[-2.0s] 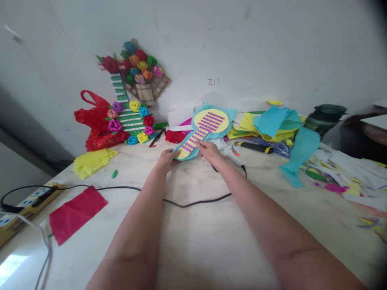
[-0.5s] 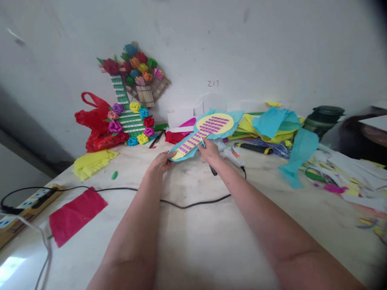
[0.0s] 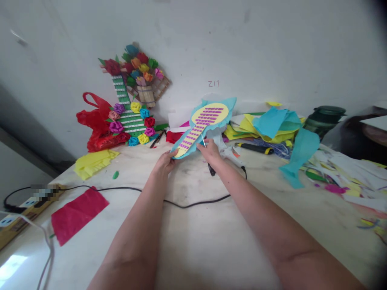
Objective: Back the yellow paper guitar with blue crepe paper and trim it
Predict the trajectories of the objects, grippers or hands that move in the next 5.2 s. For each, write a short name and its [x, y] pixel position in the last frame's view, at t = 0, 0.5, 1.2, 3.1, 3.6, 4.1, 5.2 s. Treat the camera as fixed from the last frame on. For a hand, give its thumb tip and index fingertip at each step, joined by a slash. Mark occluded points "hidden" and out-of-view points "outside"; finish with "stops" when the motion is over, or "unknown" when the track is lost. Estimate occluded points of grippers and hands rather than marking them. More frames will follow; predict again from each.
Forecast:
yellow paper guitar with blue crepe backing: [202, 125] [200, 120] [192, 126] [145, 160] stops
left hand: [178, 150]/[178, 146] [186, 149]/[184, 147] [183, 147]/[188, 150] [191, 165]/[193, 176] [180, 181]/[189, 167] [192, 173]/[193, 172] [200, 169]/[199, 172]
right hand: [197, 144]/[203, 140] [193, 146]/[196, 150] [195, 153]/[196, 151] [193, 165]/[194, 163] [193, 164]/[195, 163] [199, 166]/[200, 166] [215, 174]/[211, 168]

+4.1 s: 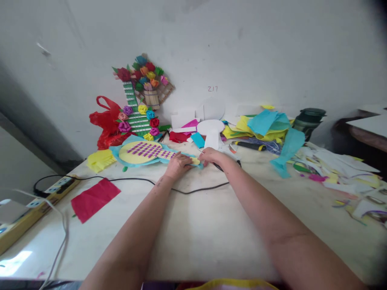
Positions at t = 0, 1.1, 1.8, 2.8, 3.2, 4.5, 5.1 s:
black-handled scissors: [216, 165] [207, 160] [220, 157] [211, 160] [210, 159] [206, 159] [205, 158]
left hand: [193, 166]/[194, 165] [200, 162]/[199, 165] [198, 157]/[194, 159] [199, 155]/[196, 158] [200, 155]/[196, 158] [199, 153]/[196, 156] [194, 149]/[191, 153]
right hand: [199, 159]/[200, 160] [213, 166]/[210, 162] [223, 166]/[219, 158] [214, 170]/[210, 160] [212, 167]/[208, 160] [207, 165]/[205, 160] [205, 166]/[203, 160]

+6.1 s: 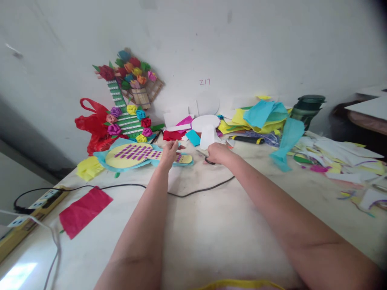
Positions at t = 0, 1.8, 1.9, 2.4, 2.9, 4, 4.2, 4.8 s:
left hand: [179, 139]/[178, 146] [197, 142]/[194, 147] [194, 143]/[193, 148] [193, 145]/[198, 149] [187, 142]/[189, 148] [186, 163]/[188, 161] stops
right hand: [205, 162]/[210, 156] [229, 134]/[232, 134] [218, 138]/[219, 139] [196, 149]/[193, 146] [204, 137]/[203, 143] [205, 158]/[206, 156] [201, 156]/[202, 156] [193, 156]/[188, 156]

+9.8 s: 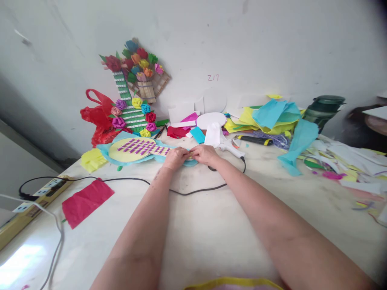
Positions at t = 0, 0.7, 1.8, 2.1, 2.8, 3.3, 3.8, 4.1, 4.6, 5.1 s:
black-handled scissors: [212, 168] [212, 168] [212, 168] [210, 160] [209, 153] [210, 148] [212, 154] [212, 162] [206, 163] [206, 162]
right hand: [193, 156]/[190, 158] [193, 154]/[192, 154] [212, 162]/[212, 159] [214, 162]/[213, 159] [213, 157]/[212, 157] [207, 141]/[206, 150] [207, 154]/[211, 156] [205, 167]/[208, 166] [201, 166]/[207, 166] [202, 163]/[206, 164]

